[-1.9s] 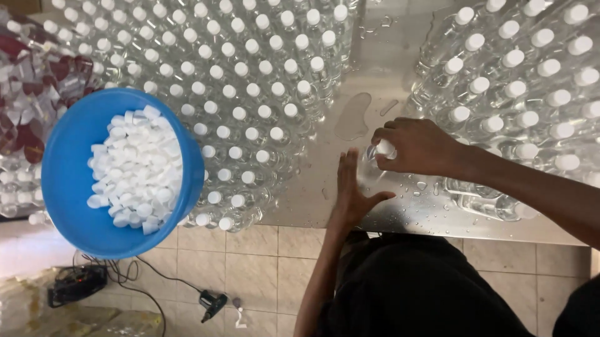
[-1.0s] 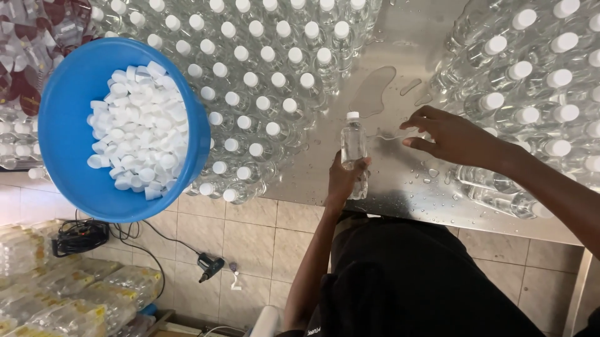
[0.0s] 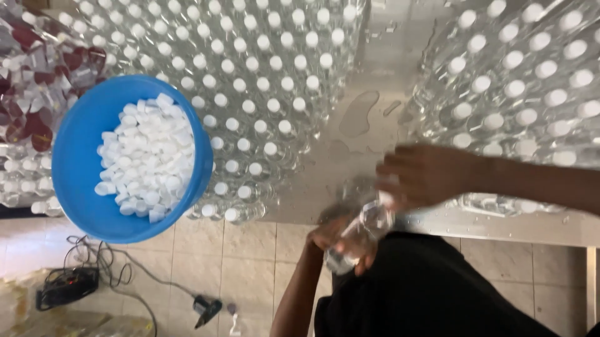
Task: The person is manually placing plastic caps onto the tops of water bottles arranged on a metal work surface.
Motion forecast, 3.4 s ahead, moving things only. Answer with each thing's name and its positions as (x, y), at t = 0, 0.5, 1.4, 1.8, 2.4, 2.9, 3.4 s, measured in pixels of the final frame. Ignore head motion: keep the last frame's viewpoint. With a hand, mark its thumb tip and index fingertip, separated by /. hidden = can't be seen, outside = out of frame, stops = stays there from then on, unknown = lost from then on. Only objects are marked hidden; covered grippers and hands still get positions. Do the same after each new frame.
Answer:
clear water bottle with white cap: (361, 232) (389, 161) (369, 2) outside stops
clear water bottle with white cap: (439, 84) (439, 84) (439, 84) (442, 82) (380, 152) (361, 165) (378, 171)
left hand: (351, 247)/(382, 240) (380, 190)/(364, 151) (396, 169)/(375, 143) (376, 187)/(359, 166) (398, 171)/(373, 145) (374, 163)/(368, 162) (390, 186)/(387, 176)
right hand: (392, 209)/(374, 183) (389, 133)/(417, 147) outside (448, 69)/(462, 60) (392, 124)/(390, 110) (417, 135)/(413, 125) (400, 133)/(384, 127)

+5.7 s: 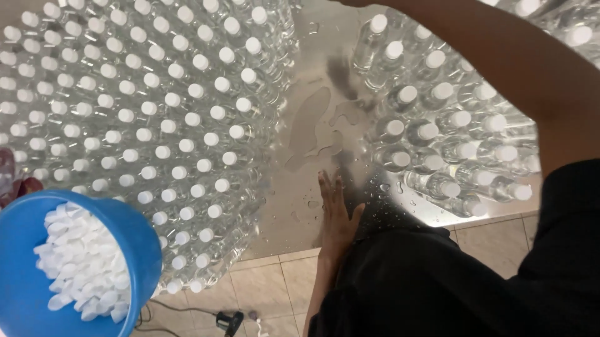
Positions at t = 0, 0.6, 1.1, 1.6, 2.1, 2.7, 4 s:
clear water bottle with white cap: (382, 71) (339, 115) (327, 179) (336, 181) (348, 207) (340, 183) hidden
left hand: (364, 203)/(336, 174) (347, 192)/(311, 165) (336, 191)/(330, 179) (343, 198)/(345, 182) (351, 243)/(356, 211) (365, 222)/(339, 196) (351, 200)/(329, 176)
right hand: (342, 17)/(367, 13) (328, 100)/(342, 89) (338, 120)/(338, 107) (349, 142)/(333, 137) (350, 171)/(384, 176) (355, 141)/(386, 159) unknown

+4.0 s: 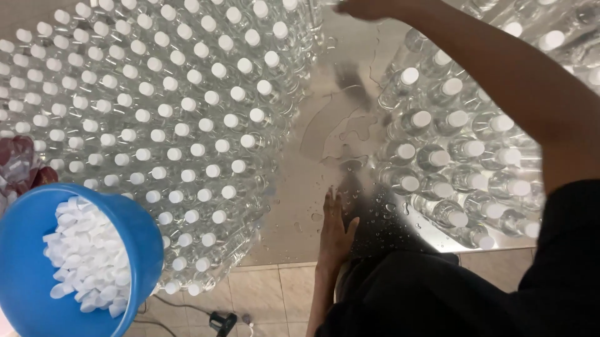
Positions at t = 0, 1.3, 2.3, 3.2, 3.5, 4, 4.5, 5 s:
clear water bottle with white cap: (397, 95) (341, 191) (363, 172) (381, 163) (361, 173) (372, 186) (381, 202) (363, 184)
left hand: (358, 216)/(338, 190) (342, 217)/(344, 197) (356, 213)/(368, 193) (364, 241)/(347, 195) (344, 261)/(331, 199) (353, 265)/(363, 224) (361, 274)/(373, 249) (353, 235)/(334, 205)

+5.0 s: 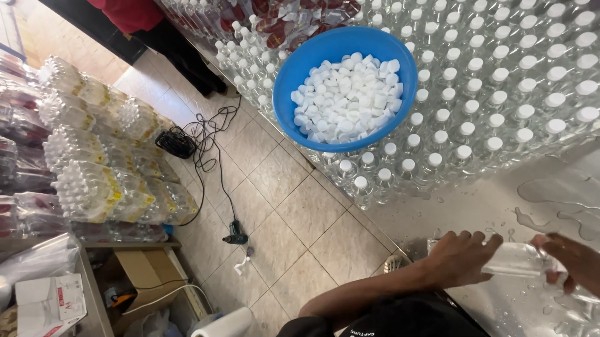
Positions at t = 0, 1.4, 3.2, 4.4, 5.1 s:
left hand: (490, 275)/(497, 240) (448, 256)/(441, 210) (460, 257)/(446, 209) (451, 259)/(435, 209) (449, 255)/(436, 206)
right hand: (543, 244)/(535, 258) outside outside (467, 292)/(468, 324) (460, 279)/(464, 302)

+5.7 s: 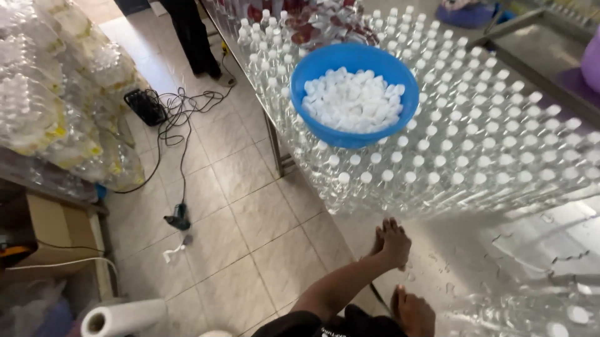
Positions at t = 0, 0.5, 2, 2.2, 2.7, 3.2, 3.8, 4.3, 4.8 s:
left hand: (401, 269)/(402, 228) (396, 266)/(395, 226) (395, 270)/(395, 225) (395, 272)/(395, 226) (395, 270)/(395, 226) (395, 271)/(394, 225) (395, 270)/(392, 225) (385, 263)/(387, 224) (449, 219)/(435, 188)
right hand: (400, 284)/(401, 313) (379, 282)/(388, 308) (375, 288)/(390, 313) (375, 288)/(388, 313) (376, 287)/(387, 312) (375, 286)/(385, 312) (373, 287)/(389, 311) (370, 283)/(377, 306) (502, 311)/(528, 309)

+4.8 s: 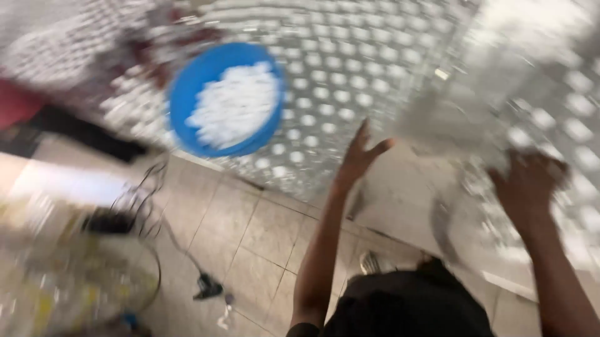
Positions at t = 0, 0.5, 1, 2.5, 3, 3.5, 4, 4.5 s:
clear water bottle with white cap: hidden (473, 182) (407, 210) (428, 194) (463, 208) (455, 209) (439, 220) (427, 240)
left hand: (390, 141)/(366, 120) (122, 204)/(81, 191) (412, 242)/(399, 188) (448, 191)/(438, 184) (491, 227)/(479, 204) (476, 234)/(474, 208) (446, 242)/(450, 228) (423, 252)/(442, 251)
right hand: (490, 170)/(508, 152) (475, 166)/(492, 158) (403, 207)/(402, 198) (453, 49)/(440, 12) (509, 181)/(480, 174) (498, 173)/(475, 148) (470, 187)/(479, 186) (464, 200)/(477, 212)

